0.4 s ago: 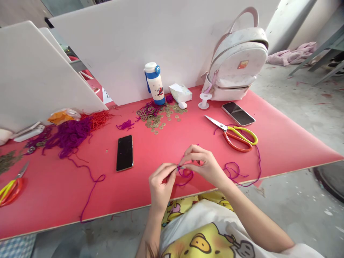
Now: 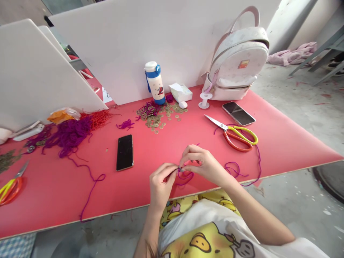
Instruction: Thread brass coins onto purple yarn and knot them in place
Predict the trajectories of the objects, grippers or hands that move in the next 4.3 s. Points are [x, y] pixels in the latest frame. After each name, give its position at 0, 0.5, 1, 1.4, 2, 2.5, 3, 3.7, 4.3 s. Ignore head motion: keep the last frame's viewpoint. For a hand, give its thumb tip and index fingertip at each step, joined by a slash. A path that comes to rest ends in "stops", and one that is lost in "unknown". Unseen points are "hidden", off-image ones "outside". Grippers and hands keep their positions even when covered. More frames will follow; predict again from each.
purple yarn strand with brass coin: [184, 174] [184, 174] [183, 171] [183, 171] [181, 170] [185, 165] [174, 164] [173, 166] [173, 167]
left hand: [176, 169]/[181, 170] [178, 170]/[182, 173] [176, 168]/[180, 169] [176, 168]/[180, 169] [174, 168]/[178, 169] [177, 170]/[178, 171] [173, 162]/[172, 161] [169, 163]/[169, 165] [169, 165]/[170, 166]
right hand: [180, 167]/[178, 167] [182, 169]/[183, 168] [184, 166]/[180, 164] [185, 164]/[182, 164] [192, 169]/[197, 173] [225, 118]/[222, 131] [177, 170]/[176, 172] [175, 174]/[172, 169] [179, 174]/[177, 182]

